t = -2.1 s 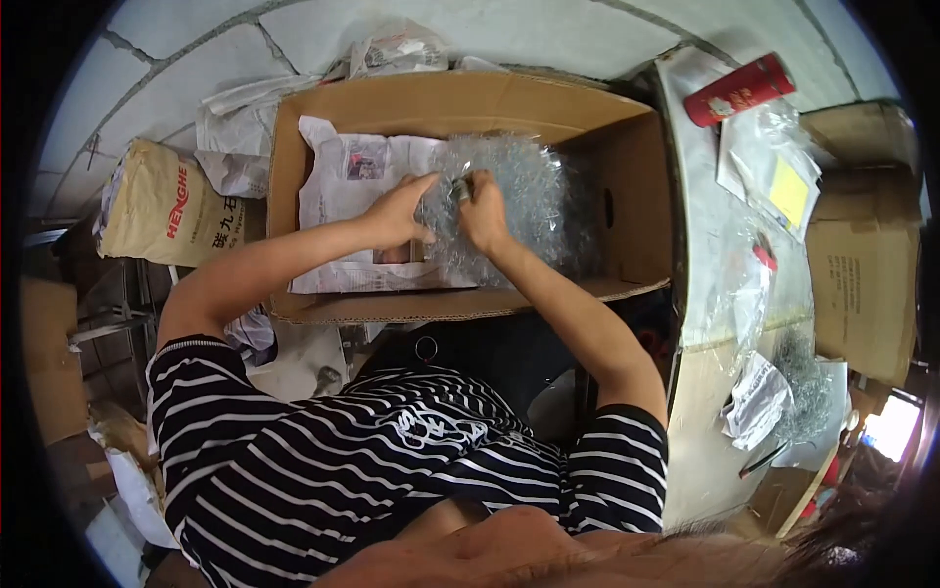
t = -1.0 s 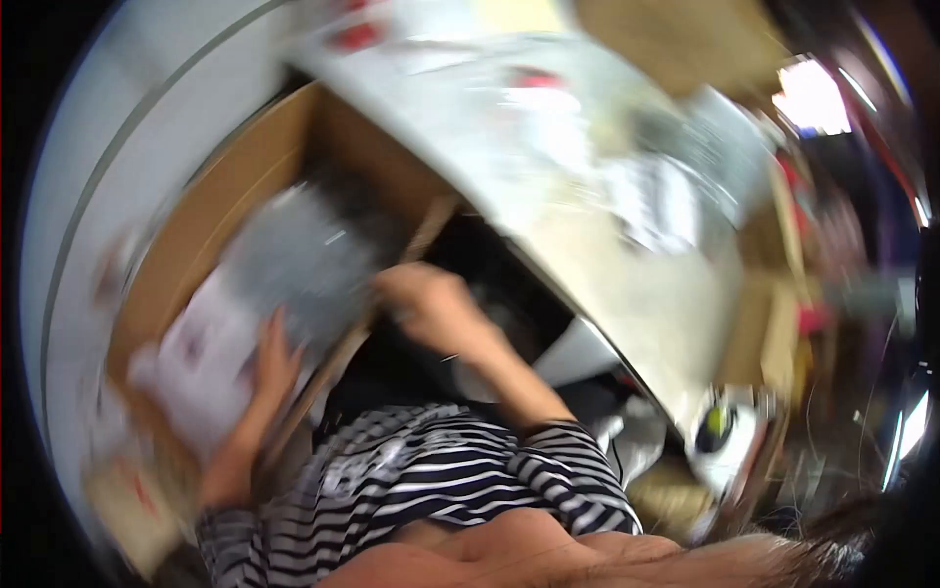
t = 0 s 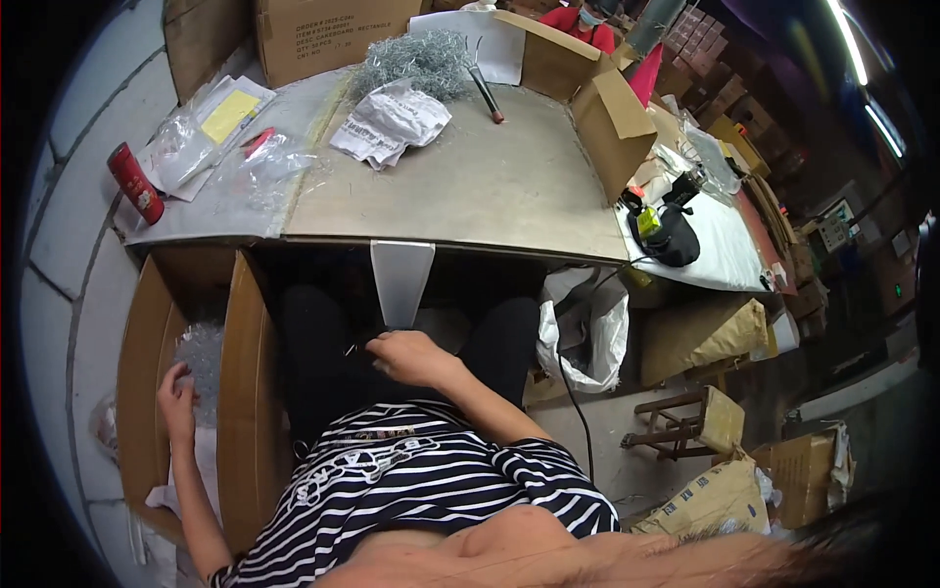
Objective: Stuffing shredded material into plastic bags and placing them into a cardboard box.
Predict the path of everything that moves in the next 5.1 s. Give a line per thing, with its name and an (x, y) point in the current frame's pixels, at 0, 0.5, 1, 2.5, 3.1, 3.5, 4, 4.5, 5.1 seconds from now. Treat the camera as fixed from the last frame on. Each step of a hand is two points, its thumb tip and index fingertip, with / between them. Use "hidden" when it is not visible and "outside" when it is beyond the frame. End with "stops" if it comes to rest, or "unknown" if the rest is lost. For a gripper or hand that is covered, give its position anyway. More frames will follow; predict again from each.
crumpled newspaper sheet: (389, 123) (389, 123) (407, 141) (446, 82) (426, 118) (412, 139) (446, 26) outside outside
tangled clump of silver shreds: (416, 65) (416, 65) (416, 65) (504, 100) (495, 98) (484, 106) (519, 52) (517, 32) (508, 29)
hand rake with black and red handle: (485, 91) (485, 91) (477, 85) (558, 190) (543, 172) (535, 167) (572, 166) (540, 147) (525, 122)
left hand: (190, 381)/(185, 364) (355, 262)/(361, 256) (399, 121)/(383, 105) (439, 111)/(453, 75) (425, 146)/(434, 107) (425, 143)/(415, 120) (445, 32)/(442, 9) outside outside
right hand: (379, 366)/(375, 352) (531, 256)/(533, 242) (479, 111)/(491, 109) (552, 226)/(559, 233) (530, 176)/(530, 185) (523, 186)/(530, 192) (551, 166)/(552, 171) (515, 141)/(518, 149) (498, 106)/(499, 112)

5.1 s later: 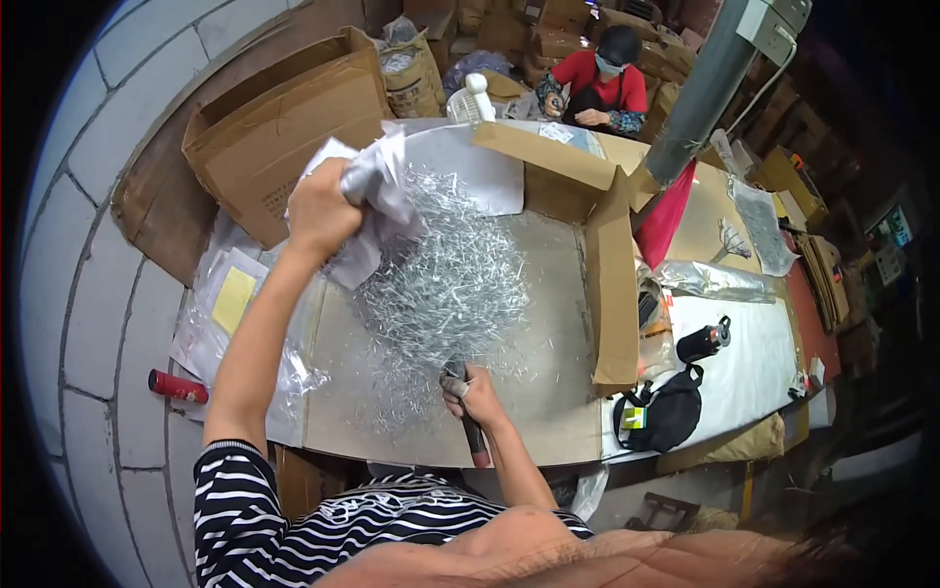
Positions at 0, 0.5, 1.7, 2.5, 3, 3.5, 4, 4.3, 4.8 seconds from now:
crumpled newspaper sheet: (367, 203) (355, 228) (258, 193) (297, 293) (292, 284) (290, 280) (280, 332) stops
tangled clump of silver shreds: (438, 276) (435, 299) (375, 177) (339, 247) (340, 244) (335, 242) (332, 279) stops
hand rake with black and red handle: (464, 403) (475, 415) (428, 287) (409, 255) (416, 260) stops
left hand: (357, 198)/(359, 166) (336, 221)/(338, 199) (227, 144)/(229, 119) (290, 285)/(270, 279) (285, 277)/(271, 271) (281, 276)/(262, 255) (281, 451)/(282, 444) (322, 481)/(323, 475) (346, 433)/(336, 417)
right hand: (444, 369)/(447, 372) (455, 386)/(456, 387) (409, 258)/(418, 262) (410, 264)/(409, 252) (566, 363)/(575, 349) (511, 379)/(526, 361) (474, 458)/(480, 444) (429, 473)/(429, 459) (424, 436)/(425, 420)

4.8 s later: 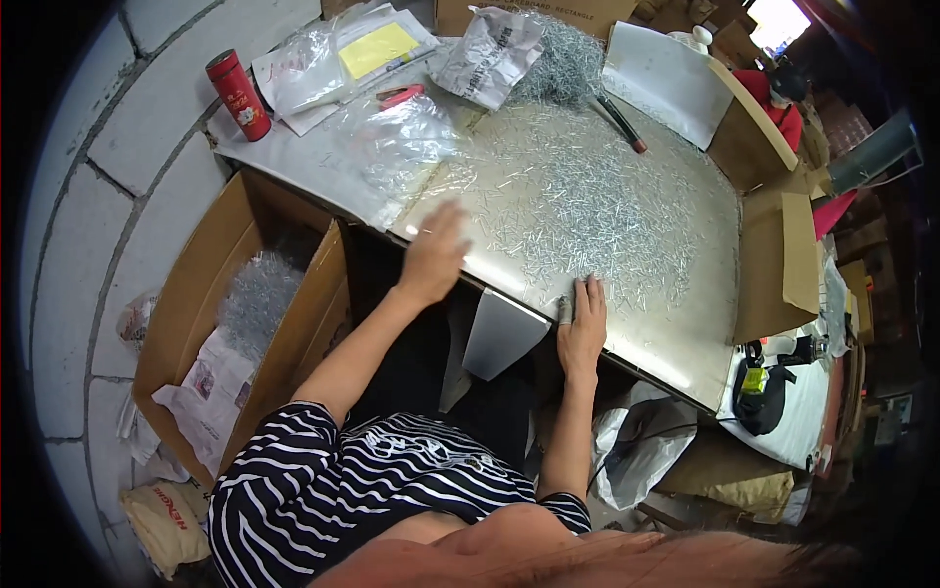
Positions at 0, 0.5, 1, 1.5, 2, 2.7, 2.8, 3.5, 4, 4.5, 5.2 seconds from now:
small clear plastic bag: hidden (431, 159) (436, 220) (492, 321) (460, 389) (469, 371) (471, 370) (465, 377) (470, 380) (455, 405) (485, 358)
left hand: (468, 249)/(465, 219) (441, 172)/(435, 152) (442, 262)/(443, 238) (491, 296)/(489, 295) (455, 384)/(452, 378) (469, 349)/(473, 339) (470, 349)/(473, 342) (450, 322)/(474, 357) (470, 393)/(485, 374) (468, 388)/(476, 395) (471, 352)/(480, 341)
right hand: (567, 302)/(580, 280) (569, 308)/(578, 283) (541, 282)/(553, 253) (509, 311)/(517, 295) (476, 392)/(478, 388) (545, 285)/(552, 255) (565, 273)/(574, 247) (532, 343)/(534, 315) (495, 383)/(490, 361) (489, 378)/(488, 363) (509, 353)/(503, 345)

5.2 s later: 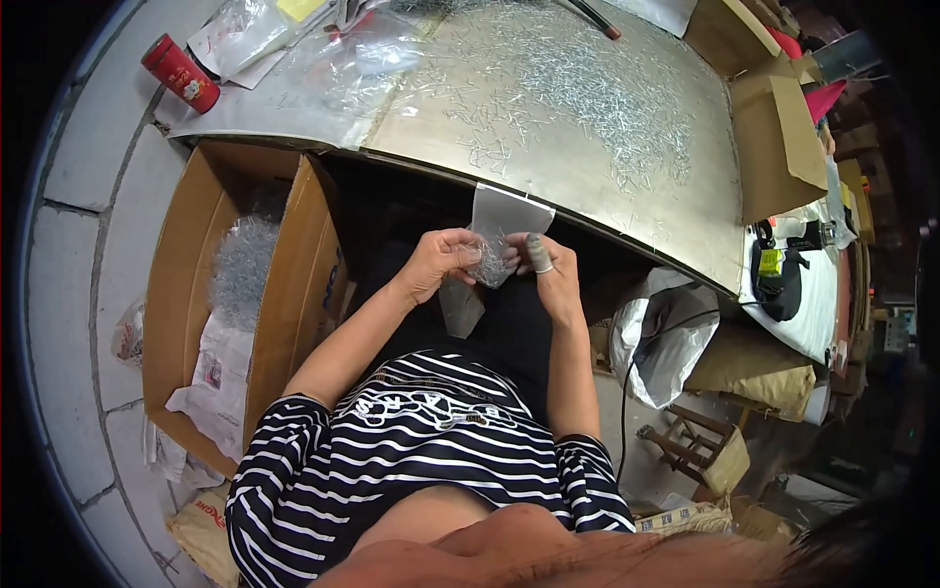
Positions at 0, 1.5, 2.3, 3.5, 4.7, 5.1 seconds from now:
small clear plastic bag: (492, 259) (497, 253) (528, 206) (675, 211) (739, 234) (739, 234)
small clear plastic bag: hidden hidden hidden hidden (402, 155) (494, 250)
left hand: (477, 256)/(484, 243) (485, 227)/(495, 222) (516, 215)/(523, 201) (472, 198)/(489, 208) (407, 163)/(407, 147) (482, 215)/(479, 217)
right hand: (517, 247)/(510, 242) (510, 231)/(512, 227) (546, 200)/(547, 192) (679, 212)/(681, 206) (560, 154)/(576, 129) (516, 220)/(528, 200)

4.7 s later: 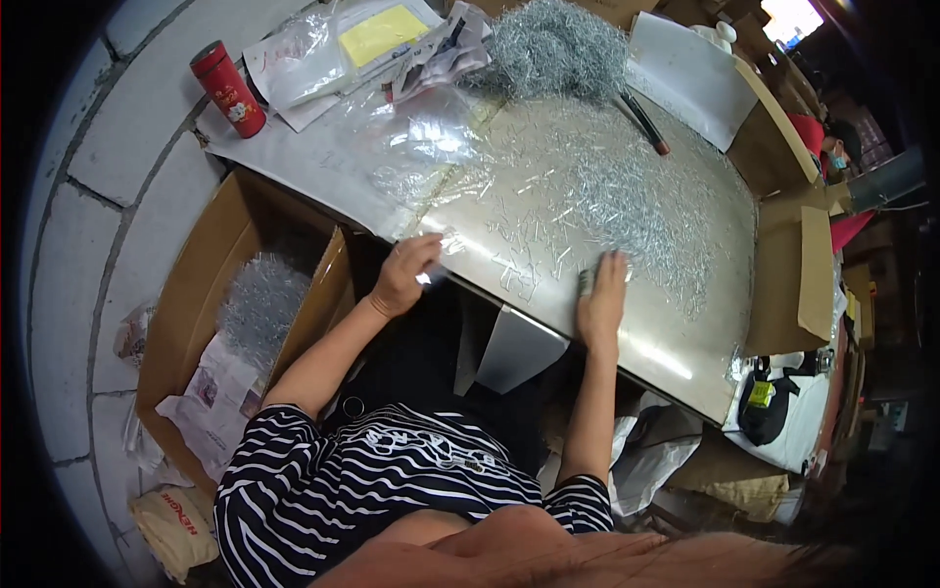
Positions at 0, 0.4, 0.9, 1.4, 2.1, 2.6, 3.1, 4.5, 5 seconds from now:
small clear plastic bag: (435, 253) (504, 369) (467, 408) (477, 383) (483, 393) (485, 395) (484, 390) (546, 373) (589, 368)
left hand: (437, 262)/(441, 247) (499, 331)/(496, 330) (469, 393)/(466, 389) (488, 355)/(491, 350) (473, 356)/(506, 371) (483, 401)/(496, 381) (473, 400)/(494, 378) (532, 372)/(540, 357) (523, 349)/(530, 346)
right hand: (585, 276)/(605, 252) (530, 345)/(545, 327) (489, 406)/(488, 402) (575, 288)/(600, 264) (540, 387)/(541, 368) (525, 334)/(527, 306) (530, 393)/(523, 367) (566, 352)/(568, 343) (611, 355)/(609, 351)

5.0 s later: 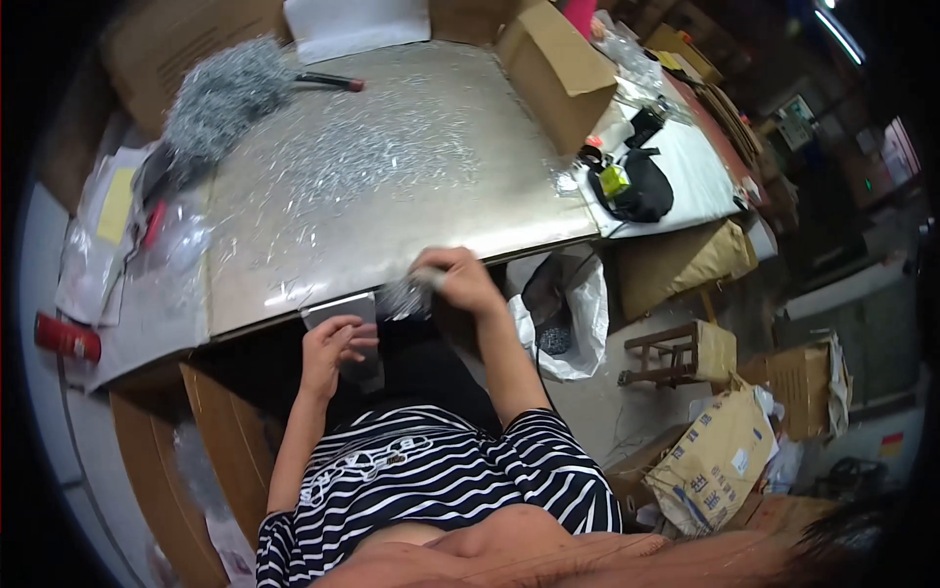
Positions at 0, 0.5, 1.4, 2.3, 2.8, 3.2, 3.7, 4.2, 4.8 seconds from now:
small clear plastic bag: (402, 297) (565, 189) (557, 205) stops
small clear plastic bag: hidden hidden (243, 298) (379, 387) (363, 373) (371, 377) (374, 382) (379, 405) (410, 309)
left hand: (352, 328)/(360, 321) (361, 336)/(368, 331) (267, 317)/(248, 297) (363, 383)/(353, 378) (355, 357)/(350, 349) (322, 355)/(361, 368) (350, 375)/(381, 358) (373, 380)/(391, 385) (329, 344)/(357, 327)
right hand: (424, 270)/(422, 268) (572, 196)/(575, 186) (370, 243)/(343, 222) (399, 358)/(395, 356) (379, 229)/(375, 210) (367, 305)/(342, 278) (390, 365)/(374, 353) (385, 359)/(373, 350) (435, 298)/(434, 294)

